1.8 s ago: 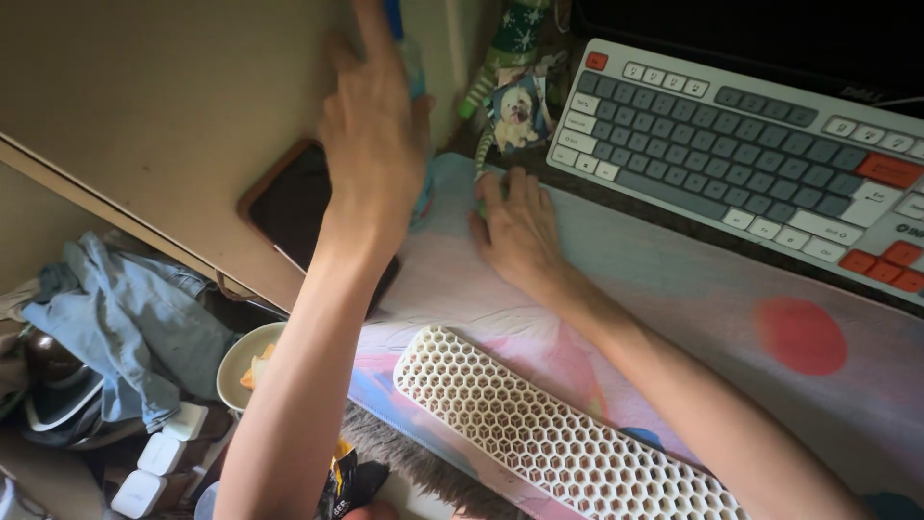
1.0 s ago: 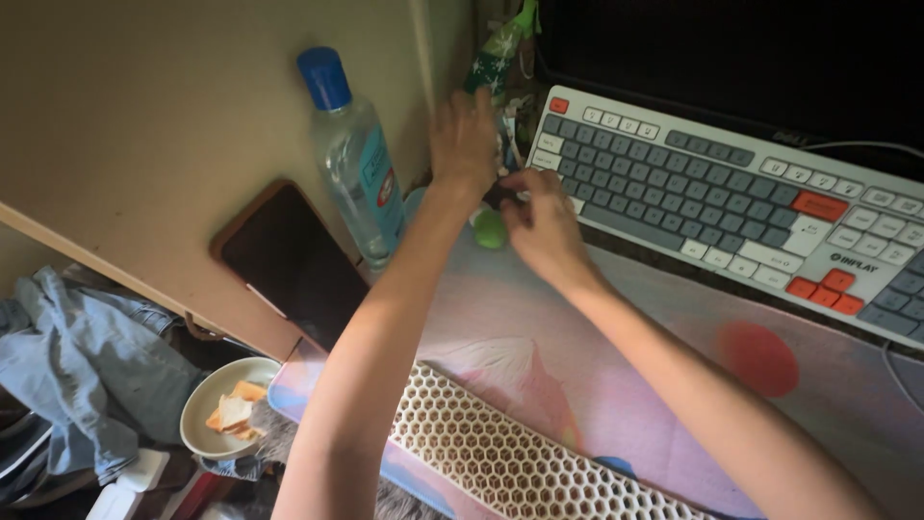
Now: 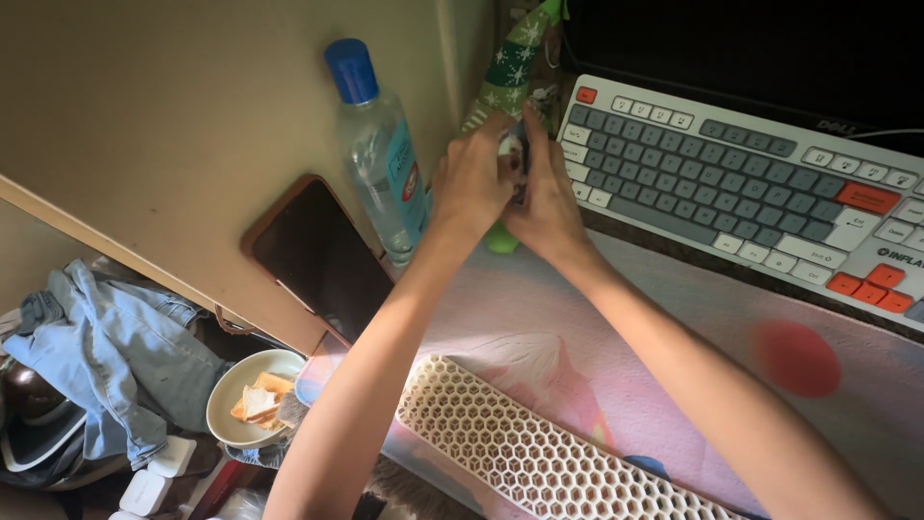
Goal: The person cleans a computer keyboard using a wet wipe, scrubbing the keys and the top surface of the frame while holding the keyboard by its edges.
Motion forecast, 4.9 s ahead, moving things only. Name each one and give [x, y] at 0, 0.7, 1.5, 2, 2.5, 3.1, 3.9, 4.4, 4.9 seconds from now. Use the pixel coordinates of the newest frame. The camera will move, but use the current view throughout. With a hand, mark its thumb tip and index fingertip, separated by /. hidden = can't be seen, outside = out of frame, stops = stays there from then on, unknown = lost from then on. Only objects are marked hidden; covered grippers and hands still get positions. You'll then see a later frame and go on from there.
green Christmas gnome plush: [504, 90] [526, 42] [508, 66] [503, 84] [497, 94] [495, 99] [506, 88] stops
small dog photo card: [514, 156] [525, 184] [516, 225] [517, 218] [523, 231] [523, 230] [475, 192] [480, 163] [484, 148]
left hand: [501, 171]/[508, 118] [533, 68]/[492, 16] [489, 80]/[463, 19] [497, 92]/[473, 38] [473, 147]/[471, 124] [474, 156]/[480, 144] [500, 88]/[477, 44] [479, 76]/[480, 56] [483, 66]/[480, 50]
right hand: [497, 199]/[534, 101] [505, 213]/[545, 145] [499, 251]/[521, 179] [497, 247]/[527, 175] [505, 254]/[532, 182] [500, 253]/[534, 178] [462, 224]/[482, 152] [464, 193]/[489, 120] [471, 175]/[498, 106]

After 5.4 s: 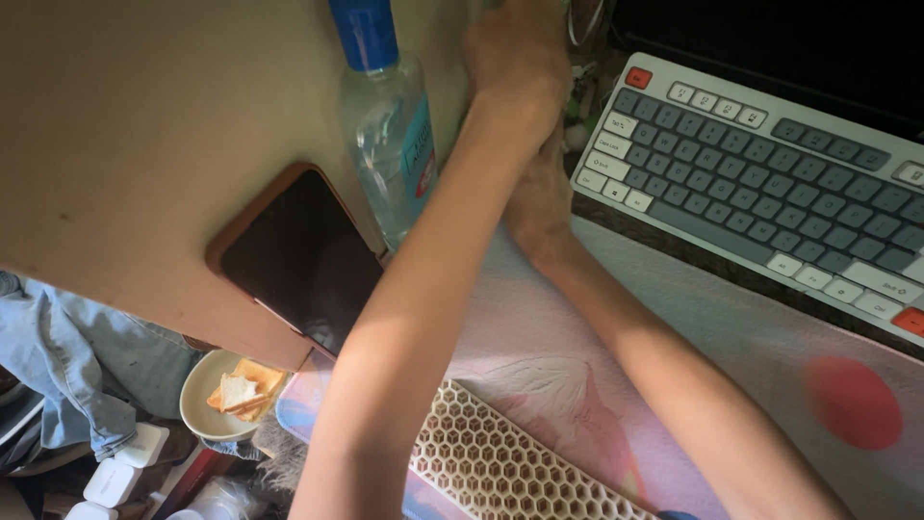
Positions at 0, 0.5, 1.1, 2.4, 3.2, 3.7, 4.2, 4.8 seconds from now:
white, grey and orange keyboard: [823, 209] [823, 209] [823, 209] [871, 214] outside outside outside outside
green Christmas gnome plush: [572, 94] [538, 33] [546, 34] [545, 43] stops
left hand: [540, 44]/[537, 34] [542, 103]/[522, 85] [523, 99]/[530, 75] [650, 117]/[631, 111] [663, 64]/[619, 59] [652, 61]/[644, 43] [670, 45]/[620, 11] [629, 86]/[597, 74]
right hand: [491, 158]/[524, 101] [480, 194]/[513, 112] [626, 271]/[651, 204] outside outside outside outside outside

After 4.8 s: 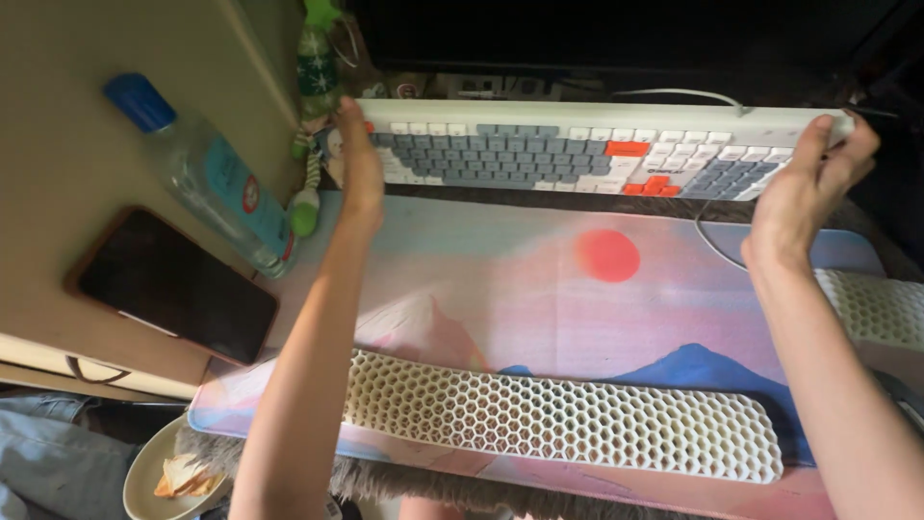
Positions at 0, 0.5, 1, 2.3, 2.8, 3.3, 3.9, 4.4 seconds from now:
white, grey and orange keyboard: [585, 152] [617, 161] [594, 137] [543, 126] [548, 141] stops
glass globe on wooden base: hidden hidden hidden [779, 151] [800, 156] [820, 157] [830, 169] [830, 169]
short white honeycomb wrist rest: [873, 306] [873, 306] [873, 306] [873, 306] [873, 306] [873, 306] [873, 306] outside
left hand: [349, 112]/[349, 108] [394, 98]/[389, 112] [367, 85]/[372, 92] [365, 70]/[363, 73] [504, 69]/[468, 32] [711, 238]/[757, 216] [737, 261]/[773, 244] [767, 300]/[809, 283]
right hand: [821, 128]/[823, 120] [809, 116]/[805, 115] unknown

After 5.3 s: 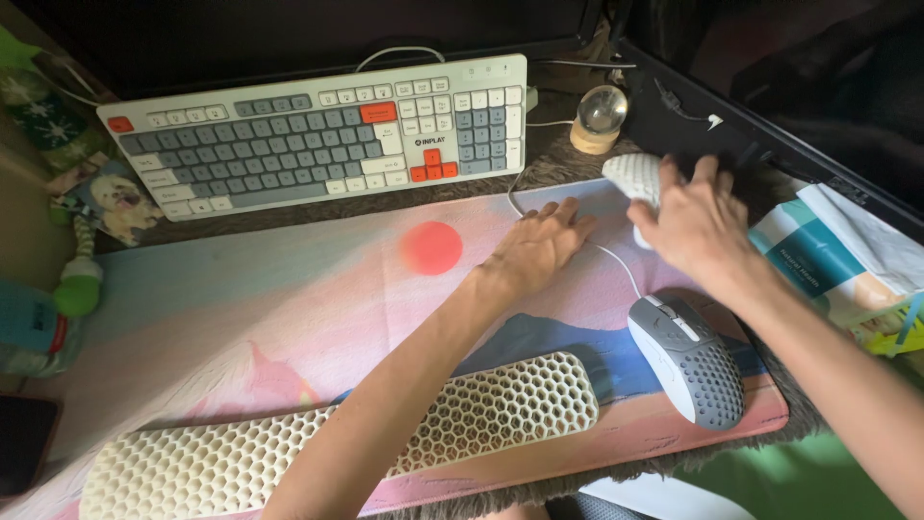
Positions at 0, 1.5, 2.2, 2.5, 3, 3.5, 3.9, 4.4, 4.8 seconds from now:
short white honeycomb wrist rest: [647, 191] [642, 180] [654, 208] stops
long white honeycomb wrist rest: [354, 441] [354, 441] [354, 441] [339, 466] [397, 455] [393, 447] [401, 449] [370, 425] [370, 425]
left hand: [567, 238]/[589, 217] [576, 241]/[590, 223] [292, 438]/[292, 385] [225, 500]/[220, 443] [264, 467]/[273, 424] [264, 467]/[228, 433] [245, 413]/[200, 409] [307, 364]/[283, 359] [492, 241]/[494, 243]
right hand: [637, 200]/[674, 155] [609, 184]/[652, 137] [528, 384]/[492, 301] [540, 442]/[530, 376] [582, 418]/[573, 385] [585, 412]/[575, 361] [601, 445]/[587, 368] [732, 226]/[731, 211] [755, 344]/[761, 332]

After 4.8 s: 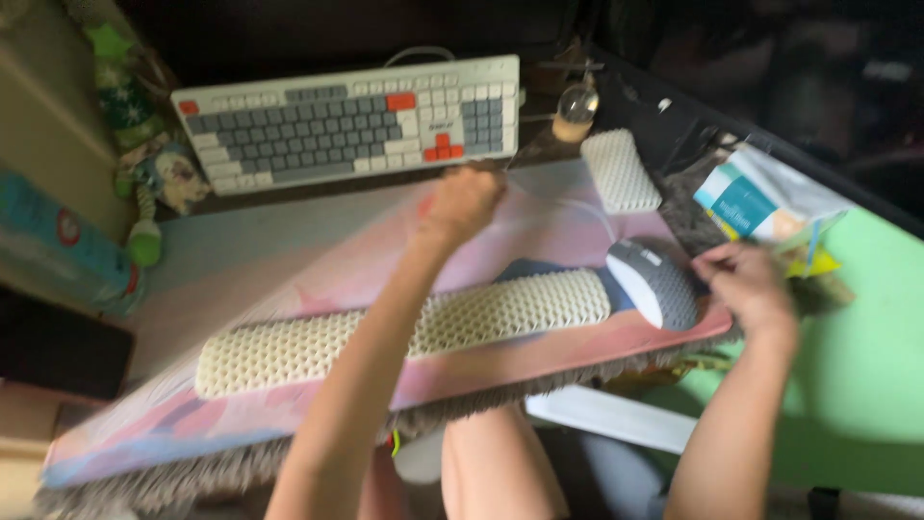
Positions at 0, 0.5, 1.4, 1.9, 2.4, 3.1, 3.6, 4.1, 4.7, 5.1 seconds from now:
short white honeycomb wrist rest: [619, 172] [619, 172] [619, 172] [610, 171] [613, 179] [626, 185] [619, 191] stops
long white honeycomb wrist rest: [411, 326] [411, 326] [411, 326] [411, 326] [411, 326] [411, 326] [411, 326] [439, 333] [423, 339] [423, 339]
left hand: [492, 192]/[493, 196] [574, 162]/[567, 141] [608, 133]/[573, 116] [607, 133]/[584, 111] [604, 150]/[579, 133] [612, 158]/[578, 137] [358, 358]/[347, 304] [292, 419]/[267, 349] [306, 401]/[277, 341] [331, 279]/[328, 273]
right hand: [701, 266]/[706, 259] [690, 257]/[694, 250] [691, 228]/[704, 233] [624, 182]/[650, 186] [628, 195]/[650, 194] [645, 203]/[676, 206] [538, 289]/[524, 240] [524, 345]/[512, 284] [519, 350]/[505, 272] [465, 273]/[465, 256]

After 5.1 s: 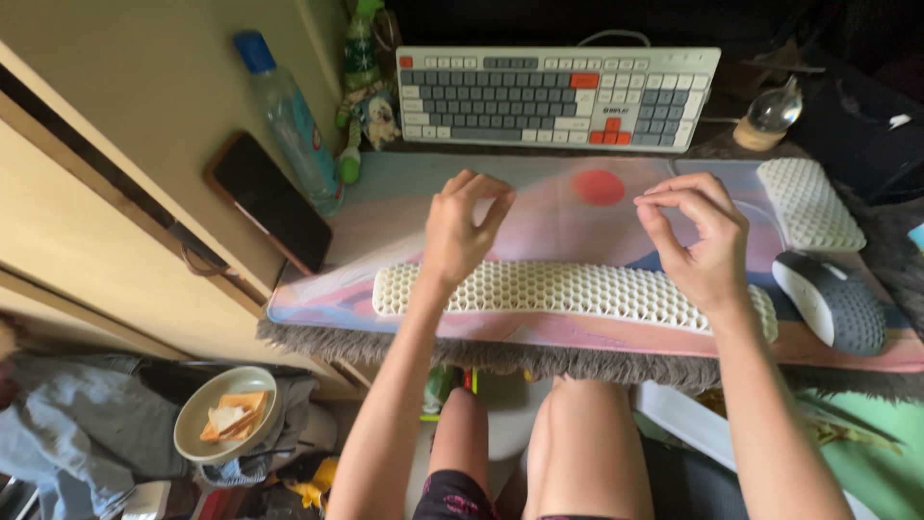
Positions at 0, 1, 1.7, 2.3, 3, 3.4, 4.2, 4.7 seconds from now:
white wet wipe: hidden outside outside [743, 49] [569, 39] [512, 42] [449, 41] [452, 55]
left hand: [509, 198]/[508, 193] [526, 172]/[527, 168] [542, 179]/[541, 176] [453, 95]/[439, 86] [457, 125]/[422, 88] [457, 129]/[427, 91] [456, 132]/[424, 94] [439, 129]/[411, 99]
right hand: [634, 219]/[638, 204] outside outside [730, 59]/[745, 61] [565, 88]/[550, 40] [526, 81]/[500, 55] [452, 80]/[429, 44] [464, 90]/[431, 57]

